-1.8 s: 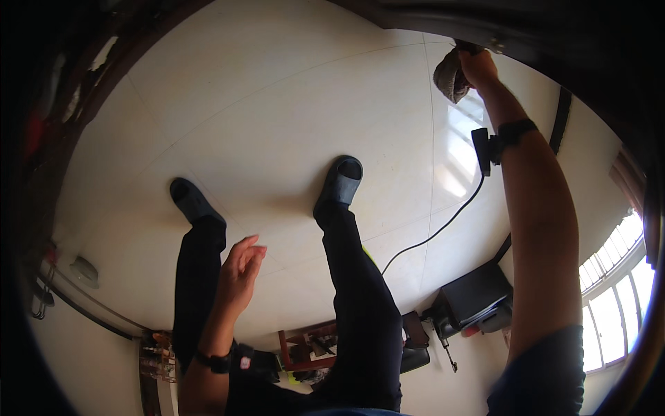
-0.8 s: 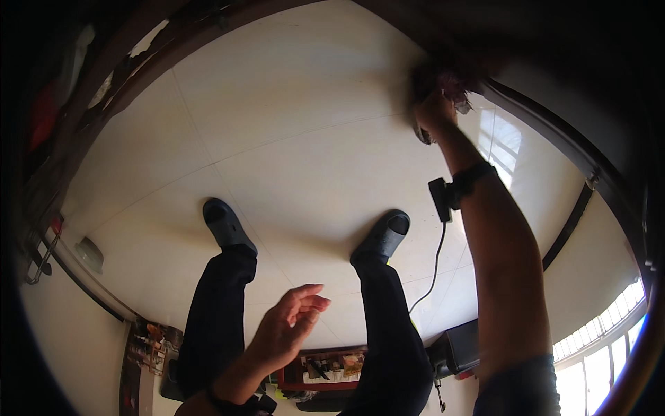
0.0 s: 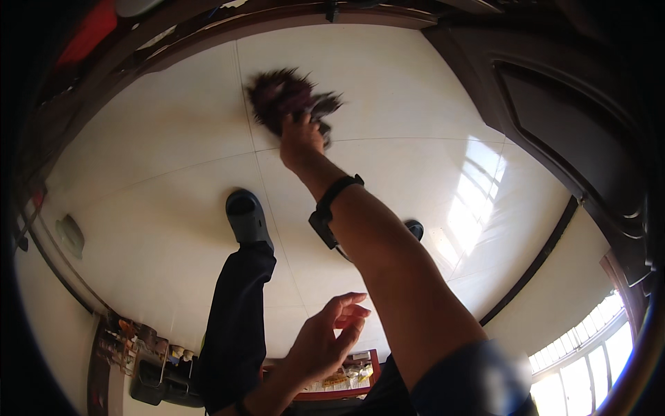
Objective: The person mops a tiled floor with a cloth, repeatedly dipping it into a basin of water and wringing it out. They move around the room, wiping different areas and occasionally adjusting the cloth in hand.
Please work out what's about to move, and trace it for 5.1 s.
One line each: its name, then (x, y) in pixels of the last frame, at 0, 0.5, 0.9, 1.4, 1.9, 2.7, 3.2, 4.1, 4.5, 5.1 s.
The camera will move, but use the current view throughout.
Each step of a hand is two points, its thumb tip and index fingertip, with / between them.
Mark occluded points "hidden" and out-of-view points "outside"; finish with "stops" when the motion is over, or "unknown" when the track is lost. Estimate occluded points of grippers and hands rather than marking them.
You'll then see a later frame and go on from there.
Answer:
frayed gray and maroon cloth: (289, 102) (391, 127) (416, 81) (228, 85) (225, 199) (447, 120) (268, 129) (400, 107) (368, 77) (200, 219)
left hand: (361, 321)/(359, 298) (344, 320)/(341, 302) (306, 338)/(304, 311) (290, 351)/(284, 320) (323, 323)/(320, 308) (318, 340)/(316, 318) (322, 363)/(324, 344) (333, 350)/(333, 331) (327, 367)/(328, 343) (332, 351)/(332, 335)
right hand: (289, 137)/(292, 118) (398, 138)/(402, 107) (408, 74)/(436, 61) (227, 99)/(224, 75) (274, 215)/(261, 177) (432, 131)/(450, 112) (270, 168)/(272, 144) (392, 128)/(409, 107) (349, 95)/(360, 78) (221, 223)/(216, 200)

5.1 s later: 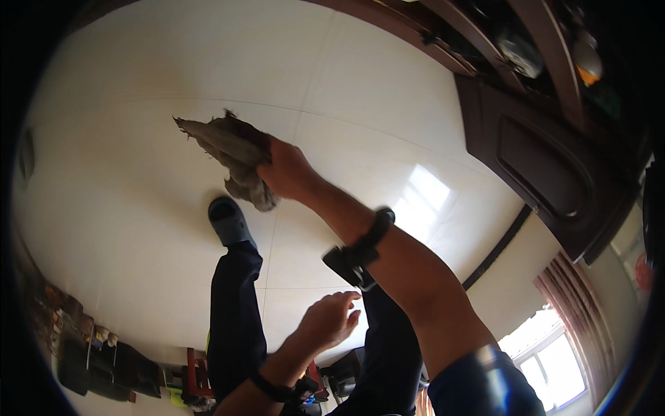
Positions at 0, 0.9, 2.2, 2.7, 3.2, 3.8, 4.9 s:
frayed gray and maroon cloth: (235, 154) (474, 191) (367, 149) (249, 160) (394, 145) (255, 136) (450, 378)
left hand: (358, 313)/(356, 297) (336, 287)/(336, 271) (359, 325)/(357, 307) (351, 319)/(346, 307) (365, 323)/(363, 310) (348, 323)/(344, 309) (449, 410)/(438, 370)
right hand: (264, 163)/(260, 139) (475, 206)/(483, 198) (340, 170)/(351, 160) (246, 181)/(247, 167) (399, 152)/(400, 147) (255, 170)/(257, 151) (426, 410)/(437, 378)

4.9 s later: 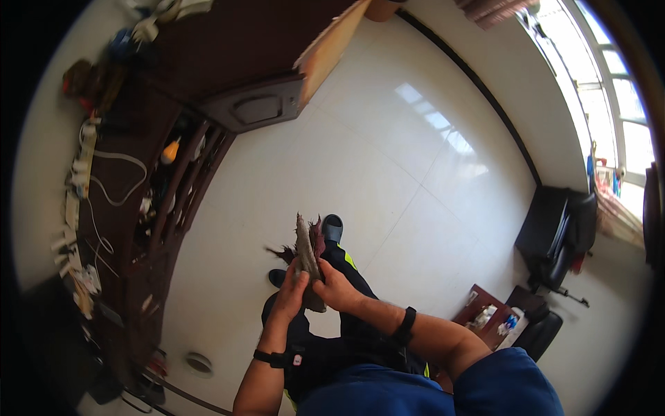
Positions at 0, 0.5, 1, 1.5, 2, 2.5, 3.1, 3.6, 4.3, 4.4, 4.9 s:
frayed gray and maroon cloth: (306, 253) (350, 231) (383, 262) (392, 241) (357, 120) (349, 126) (344, 114) (337, 175) (305, 213) (329, 183) (354, 129)
left hand: (305, 273)/(300, 255) (338, 234)/(336, 218) (386, 260)/(376, 242) (390, 243)/(385, 235) (355, 120)/(348, 113) (347, 122)/(344, 115) (341, 112)/(340, 104) (324, 173)/(333, 168) (300, 207)/(305, 208) (324, 174)/(330, 173) (352, 121)/(355, 115)
right hand: (314, 281)/(315, 257) (388, 252)/(389, 230) (409, 254)/(393, 243) (410, 251)/(400, 246) (344, 236)/(338, 233) (308, 224)/(302, 219) (278, 226)/(274, 220) (293, 227)/(291, 220) (290, 232)/(289, 226) (281, 239)/(278, 232) (300, 264)/(298, 258)

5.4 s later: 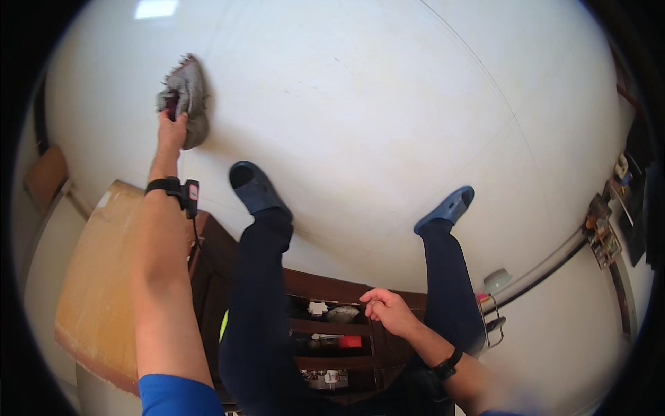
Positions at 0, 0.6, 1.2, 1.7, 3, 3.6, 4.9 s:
frayed gray and maroon cloth: (186, 101) (366, 110) (454, 192) (347, 152) (187, 68) (436, 117) (205, 34)
left hand: (184, 110)/(167, 111) (357, 138)/(353, 123) (437, 201)/(439, 188) (344, 175)/(342, 162) (197, 72)/(180, 71) (429, 144)/(430, 130) (192, 49)/(185, 41)
right hand: (374, 303)/(363, 300) (385, 323)/(376, 321) (397, 325)/(387, 317) (387, 339)/(376, 332) (378, 314)/(366, 305) (388, 348)/(376, 341) (365, 294)/(357, 287)

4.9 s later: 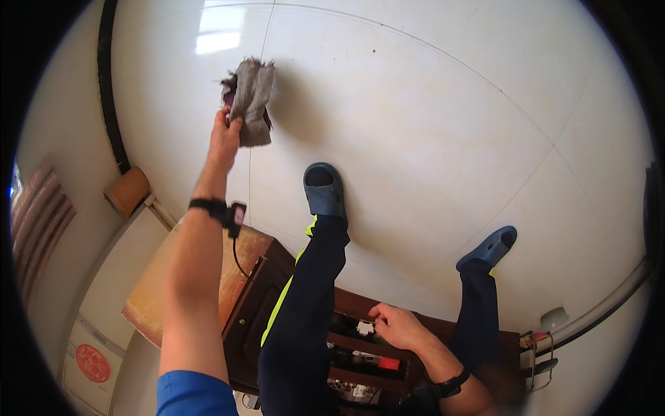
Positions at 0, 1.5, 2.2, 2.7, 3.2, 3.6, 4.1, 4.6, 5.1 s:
frayed gray and maroon cloth: (249, 101) (541, 194) (517, 205) (410, 131) (245, 64) (308, 44) (537, 129) (572, 207) (593, 164)
left hand: (240, 117)/(235, 107) (527, 199)/(534, 180) (504, 218)/(511, 203) (397, 143)/(390, 120) (247, 70)/(228, 66) (323, 63)/(308, 40) (523, 160)/(536, 149) (563, 204)/(571, 190) (594, 192)/(593, 136)
right hand: (378, 323)/(375, 315) (426, 364)/(422, 355) (405, 372)/(402, 365) (390, 356)/(383, 345) (393, 328)/(388, 318) (391, 338)/(385, 327) (429, 365)/(423, 354) (433, 367)/(431, 358) (403, 371)/(396, 364)

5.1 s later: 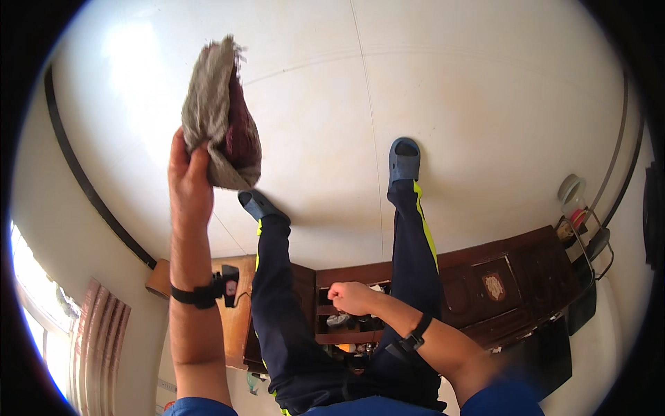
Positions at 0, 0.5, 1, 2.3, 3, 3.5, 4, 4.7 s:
frayed gray and maroon cloth: (221, 116) (271, 281) (215, 335) (123, 201) (156, 137) (184, 107) (293, 49) (243, 79)
left hand: (203, 144)/(200, 119) (247, 325)/(226, 275) (230, 361)/(204, 319) (116, 216)/(119, 200) (155, 144)/(146, 143) (188, 117)/(176, 111) (297, 69)/(288, 56) (245, 94)/(233, 84)
right hand: (334, 300)/(332, 297) (367, 311)/(346, 289) (229, 379)/(226, 332) (168, 283)/(167, 235) (220, 237)/(226, 227) (203, 230)/(208, 222) (197, 238)/(196, 227) (187, 272)/(194, 269)

